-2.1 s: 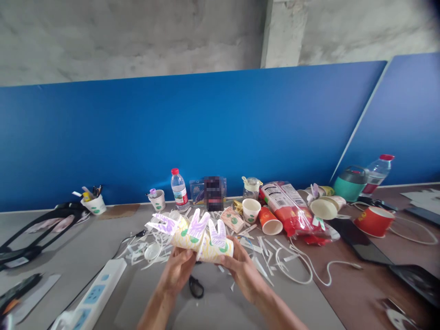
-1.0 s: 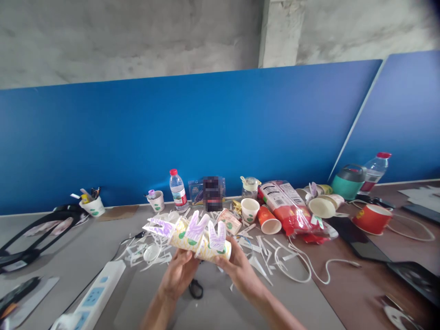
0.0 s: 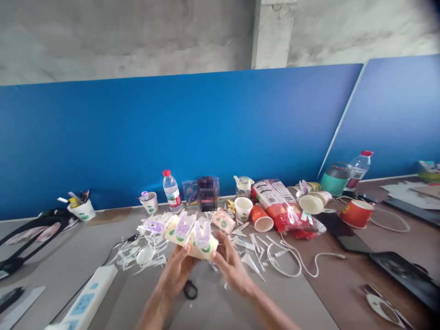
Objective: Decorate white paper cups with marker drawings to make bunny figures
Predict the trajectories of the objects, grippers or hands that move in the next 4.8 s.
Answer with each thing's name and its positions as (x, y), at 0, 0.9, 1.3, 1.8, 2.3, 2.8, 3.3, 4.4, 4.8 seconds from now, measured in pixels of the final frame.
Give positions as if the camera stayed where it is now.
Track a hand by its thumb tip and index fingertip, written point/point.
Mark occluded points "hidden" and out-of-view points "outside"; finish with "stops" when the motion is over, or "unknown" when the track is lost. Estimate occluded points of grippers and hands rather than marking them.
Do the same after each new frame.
stack of yellow paper cups with purple bunny cutouts: (188, 236) (171, 232) (177, 223) stops
paper cup colored pink with marker: (223, 221) (223, 221) (220, 222) (205, 245) (199, 249) (200, 248) (207, 255) (212, 259) (212, 259)
curled white tape strip with blue end: hidden hidden hidden hidden hidden hidden (229, 228) (221, 223) (205, 244)
left hand: (189, 241)/(192, 226) (179, 236)/(175, 230) (182, 239)/(174, 241) (200, 253)/(199, 231) (196, 247)/(200, 240) (196, 247)/(201, 240) (211, 261)/(207, 244) (194, 245)/(194, 249) (189, 256)/(195, 243)
right hand: (212, 249)/(214, 232) (232, 230)/(232, 223) (222, 228)/(223, 213) (210, 255)/(215, 231) (240, 231)/(235, 227) (235, 261)/(230, 259) (235, 236)/(233, 242) (230, 240)/(227, 244) (224, 259)/(213, 265)

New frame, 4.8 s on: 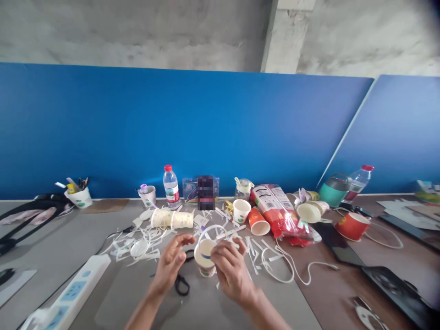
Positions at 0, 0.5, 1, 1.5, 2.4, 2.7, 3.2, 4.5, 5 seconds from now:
curled white tape strip with blue end: (201, 242) (197, 244) (198, 235) (219, 230) (220, 233) (221, 233) hidden hidden (225, 234)
left hand: (185, 252)/(191, 240) (190, 244)/(193, 252) (190, 242)/(195, 238) (194, 250)/(198, 251) (207, 266)/(217, 255) (208, 266)/(210, 264) (200, 260)/(200, 271) (198, 260)/(199, 271) (199, 262)/(201, 276)
right hand: (219, 258)/(207, 263) (225, 263)/(218, 259) (216, 266)/(204, 261) (221, 250)/(223, 270) (218, 250)/(220, 269) (219, 252)/(218, 269) (210, 263)/(205, 269) (225, 256)/(216, 261) (225, 255)/(220, 263)

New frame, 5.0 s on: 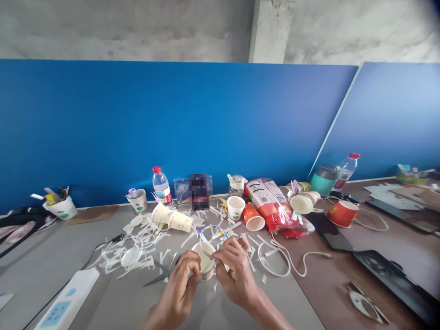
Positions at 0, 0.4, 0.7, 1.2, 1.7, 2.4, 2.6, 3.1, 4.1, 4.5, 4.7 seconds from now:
left hand: (193, 268)/(196, 283) (185, 266)/(187, 276) (179, 257)/(181, 261) (183, 259)/(191, 251) (198, 275)/(211, 262) (200, 276)/(214, 265) (199, 272)/(211, 269) (193, 270)/(199, 273) (194, 270)/(197, 271) (199, 266)/(204, 267) (201, 266)/(206, 267)
right hand: (220, 258)/(216, 267) (239, 239)/(231, 246) (232, 237)/(224, 238) (222, 249)/(214, 251) (216, 258)/(211, 265) (218, 258)/(212, 269) (217, 260)/(213, 271) (217, 259)/(214, 271) (213, 263)/(210, 276) stops

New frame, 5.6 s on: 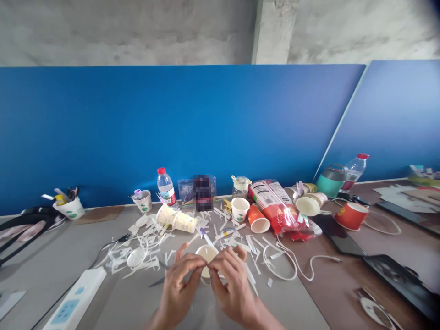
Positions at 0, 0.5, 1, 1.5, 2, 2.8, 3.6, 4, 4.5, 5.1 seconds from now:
left hand: (200, 262)/(206, 269) (198, 266)/(206, 274) (198, 267)/(207, 274) (197, 266)/(206, 271) (198, 264)/(204, 272) (198, 265)/(206, 272) (205, 264)/(206, 269) (199, 268)/(205, 272) (199, 264)/(208, 261) (213, 278)/(217, 273)
right hand: (215, 264)/(211, 275) (213, 268)/(209, 280) (214, 263)/(211, 279) (212, 263)/(209, 277) (215, 265)/(212, 278) (214, 264)/(210, 277) (213, 263)/(210, 276) (214, 262)/(205, 253) (217, 254)/(213, 264) (234, 234)/(237, 220)

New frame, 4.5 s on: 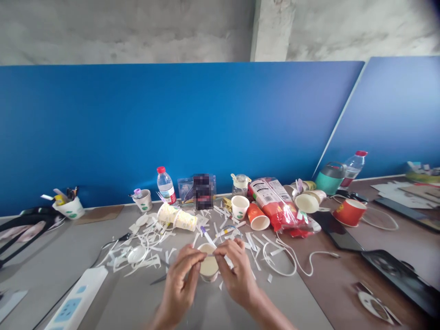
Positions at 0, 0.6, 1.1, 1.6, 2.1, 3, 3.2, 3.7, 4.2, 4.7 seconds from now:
paper cup colored pink with marker: (208, 261) (210, 259) (208, 275) (214, 260) (214, 268) (206, 243) (198, 242) (205, 244) (207, 239) (195, 239)
left hand: (200, 261)/(209, 258) (214, 275)/(218, 269) (195, 248)/(196, 253) (199, 259)/(200, 235) (208, 261)/(211, 243) (196, 245)/(195, 241) (193, 243)/(195, 243) (198, 246)/(200, 248) (200, 251)/(201, 231) (203, 254)/(203, 239)
right hand: (218, 251)/(214, 261) (235, 231)/(237, 218) (216, 253)/(215, 225) (225, 241)/(222, 223) (222, 243)/(221, 221) (221, 237)/(222, 223) (223, 242)/(225, 220) (215, 252)/(226, 219) (213, 256)/(222, 232) (208, 266)/(215, 235)

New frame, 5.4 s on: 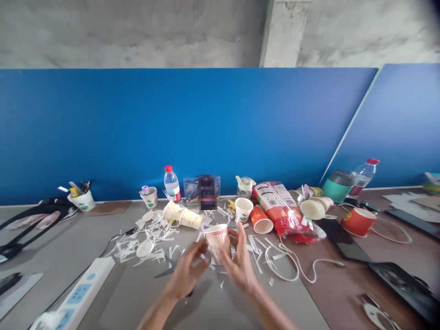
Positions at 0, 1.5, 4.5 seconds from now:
left hand: (210, 257)/(207, 241) (184, 215)/(181, 220) (175, 221)/(190, 211)
right hand: (220, 247)/(237, 221) (230, 237)/(241, 219) (191, 230)/(197, 236)

